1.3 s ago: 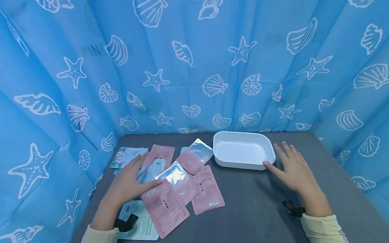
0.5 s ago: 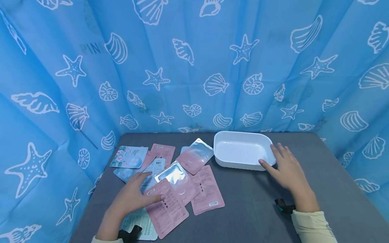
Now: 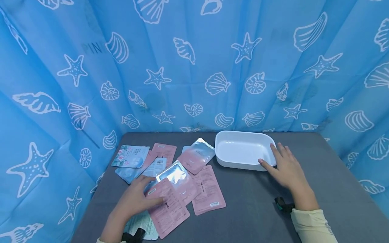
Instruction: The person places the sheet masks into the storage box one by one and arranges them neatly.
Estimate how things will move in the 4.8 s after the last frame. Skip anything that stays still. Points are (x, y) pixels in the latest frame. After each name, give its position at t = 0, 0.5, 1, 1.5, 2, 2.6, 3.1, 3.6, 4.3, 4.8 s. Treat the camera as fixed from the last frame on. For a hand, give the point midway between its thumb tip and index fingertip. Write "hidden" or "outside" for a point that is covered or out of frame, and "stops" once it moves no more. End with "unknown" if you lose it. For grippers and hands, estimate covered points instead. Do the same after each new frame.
pink sheet mask packet with printed text: (167, 208) (167, 208) (167, 208) (168, 208) (170, 208) (174, 206) (179, 203) (182, 195) (195, 177) (204, 164)
left hand: (165, 189) (164, 191) (165, 193) (166, 194) (168, 193) (173, 190) (180, 184) (185, 176) (196, 159) (203, 148)

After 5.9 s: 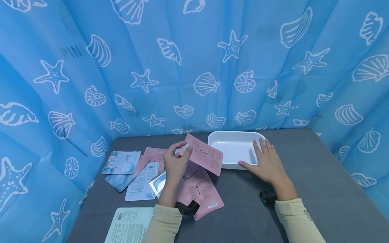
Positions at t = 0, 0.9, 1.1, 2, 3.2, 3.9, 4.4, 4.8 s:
pink sheet mask packet with printed text: (201, 155) (216, 149) (231, 152) stops
silver and pink sheet mask packet: (170, 188) (170, 188) (170, 188) (170, 188) (173, 190) (172, 191) (175, 184) (179, 179)
left hand: (192, 145) (203, 147) (205, 147) (190, 148) (174, 174) (175, 174) (177, 167) (178, 162)

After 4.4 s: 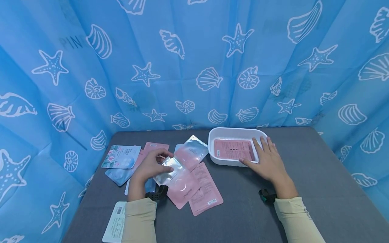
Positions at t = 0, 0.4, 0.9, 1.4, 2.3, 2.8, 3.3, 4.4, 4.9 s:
silver and pink sheet mask packet: (177, 181) (180, 176) (182, 173) (183, 166) (199, 152) (203, 149) (212, 148) (225, 147) (229, 148)
left hand: (177, 163) (178, 158) (178, 155) (177, 150) (191, 140) (194, 140) (202, 141) (217, 153) (220, 155)

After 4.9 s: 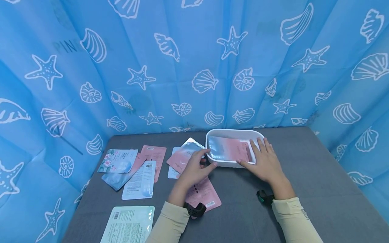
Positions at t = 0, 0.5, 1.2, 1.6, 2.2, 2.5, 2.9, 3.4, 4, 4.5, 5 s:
silver and pink sheet mask packet: (185, 155) (185, 155) (189, 157) (190, 157) (191, 158) (191, 160) (191, 160) (190, 156) (190, 151) (192, 148) (196, 152)
left hand: (217, 156) (212, 153) (197, 150) (194, 154) (195, 157) (195, 157) (194, 156) (193, 151) (195, 145) (195, 143) (199, 147)

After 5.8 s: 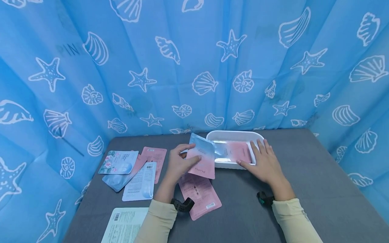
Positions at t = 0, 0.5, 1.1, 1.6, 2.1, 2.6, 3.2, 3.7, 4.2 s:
silver and pink sheet mask packet: (201, 156) (200, 156) (197, 156) (200, 161) (200, 162) (202, 158) (207, 164) (206, 162) (203, 155)
left hand: (202, 151) (197, 149) (193, 153) (195, 154) (196, 157) (199, 154) (199, 157) (200, 160) (199, 156)

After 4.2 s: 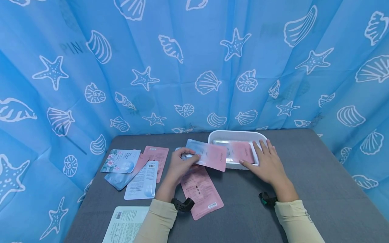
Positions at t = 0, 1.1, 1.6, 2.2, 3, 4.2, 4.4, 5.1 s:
silver and pink sheet mask packet: (205, 155) (214, 150) (232, 151) stops
left hand: (201, 155) (209, 151) (210, 152) (207, 153) (201, 166) (200, 179) stops

